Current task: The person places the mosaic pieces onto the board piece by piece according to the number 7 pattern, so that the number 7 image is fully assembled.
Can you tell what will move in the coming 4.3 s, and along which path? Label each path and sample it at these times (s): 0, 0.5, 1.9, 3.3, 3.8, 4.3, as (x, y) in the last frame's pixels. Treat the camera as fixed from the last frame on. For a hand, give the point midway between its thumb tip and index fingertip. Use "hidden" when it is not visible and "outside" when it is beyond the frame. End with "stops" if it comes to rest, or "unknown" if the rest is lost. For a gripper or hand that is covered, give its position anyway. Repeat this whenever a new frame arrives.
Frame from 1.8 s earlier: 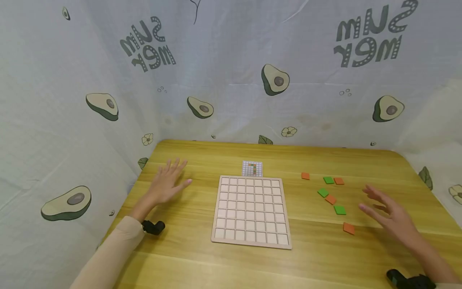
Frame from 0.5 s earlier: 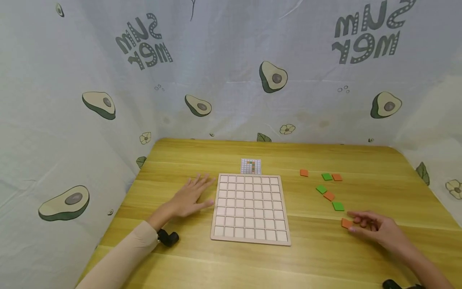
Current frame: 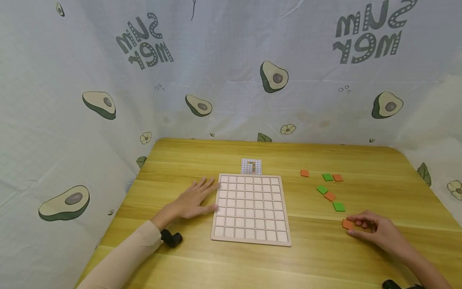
orange square mosaic tile: (348, 225) (347, 224) (312, 194) (265, 181) (250, 183) (243, 184)
right hand: (359, 227) (358, 227) (322, 196) (274, 183) (259, 185) (251, 185)

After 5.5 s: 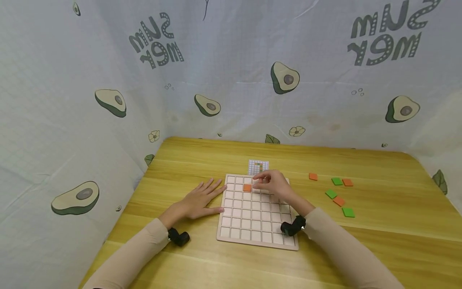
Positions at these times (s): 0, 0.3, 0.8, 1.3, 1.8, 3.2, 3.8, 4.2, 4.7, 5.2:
green square mosaic tile: (331, 193) (331, 193) (331, 193) (331, 193) (331, 193) (330, 193) (323, 183) (309, 179) (289, 178) (271, 181)
right hand: (262, 184) (278, 179) (311, 177) (336, 184) (342, 193) (340, 194) (333, 185) (319, 182) (299, 180) (281, 183)

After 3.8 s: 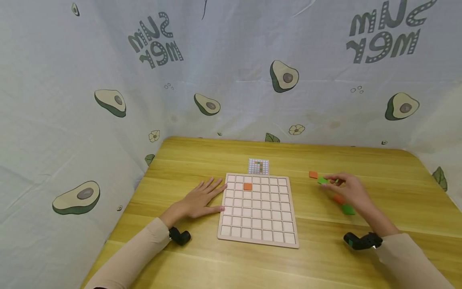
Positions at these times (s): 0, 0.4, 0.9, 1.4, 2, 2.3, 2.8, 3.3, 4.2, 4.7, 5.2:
green square mosaic tile: (323, 181) (309, 177) (289, 176) (271, 179) (260, 184) (258, 185) stops
right hand: (333, 183) (319, 180) (299, 178) (281, 181) (269, 186) (267, 187) (265, 189) (267, 187) (293, 170) (311, 166) (322, 168)

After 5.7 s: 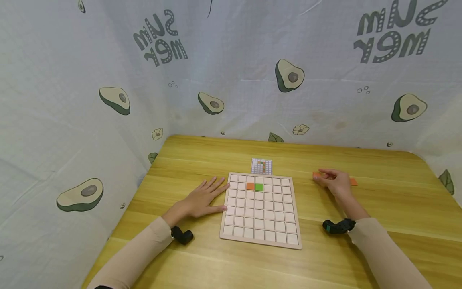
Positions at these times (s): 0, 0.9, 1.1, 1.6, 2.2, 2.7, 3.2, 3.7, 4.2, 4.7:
orange square mosaic tile: (316, 176) (316, 176) (316, 176) (318, 174) (303, 175) (283, 180) (271, 184) (268, 186) stops
right hand: (328, 174) (327, 177) (327, 178) (329, 176) (313, 177) (294, 182) (281, 186) (278, 188) stops

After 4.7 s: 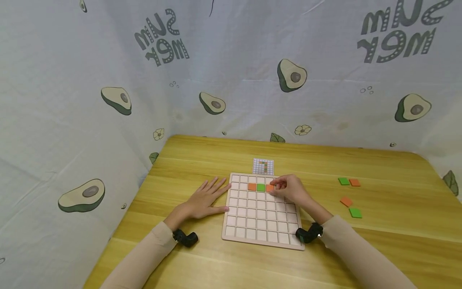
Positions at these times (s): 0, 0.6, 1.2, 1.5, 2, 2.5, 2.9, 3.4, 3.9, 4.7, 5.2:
green square mosaic tile: hidden hidden hidden (355, 212) (355, 212) (355, 212) (356, 212) (355, 213) (354, 209) (328, 193) (309, 190)
right hand: (280, 190) (291, 183) (324, 185) (343, 193) (366, 206) (367, 213) (367, 215) (369, 217) (367, 213) (340, 197) (320, 192)

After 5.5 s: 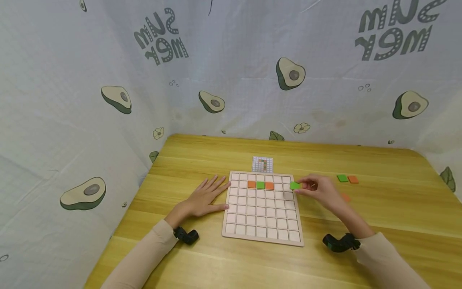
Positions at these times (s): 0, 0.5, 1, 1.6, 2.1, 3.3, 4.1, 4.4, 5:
green square mosaic tile: (295, 185) (277, 190) (271, 192) stops
right hand: (306, 188) (287, 192) (281, 194) (280, 195) (283, 192) (350, 192) (357, 201) stops

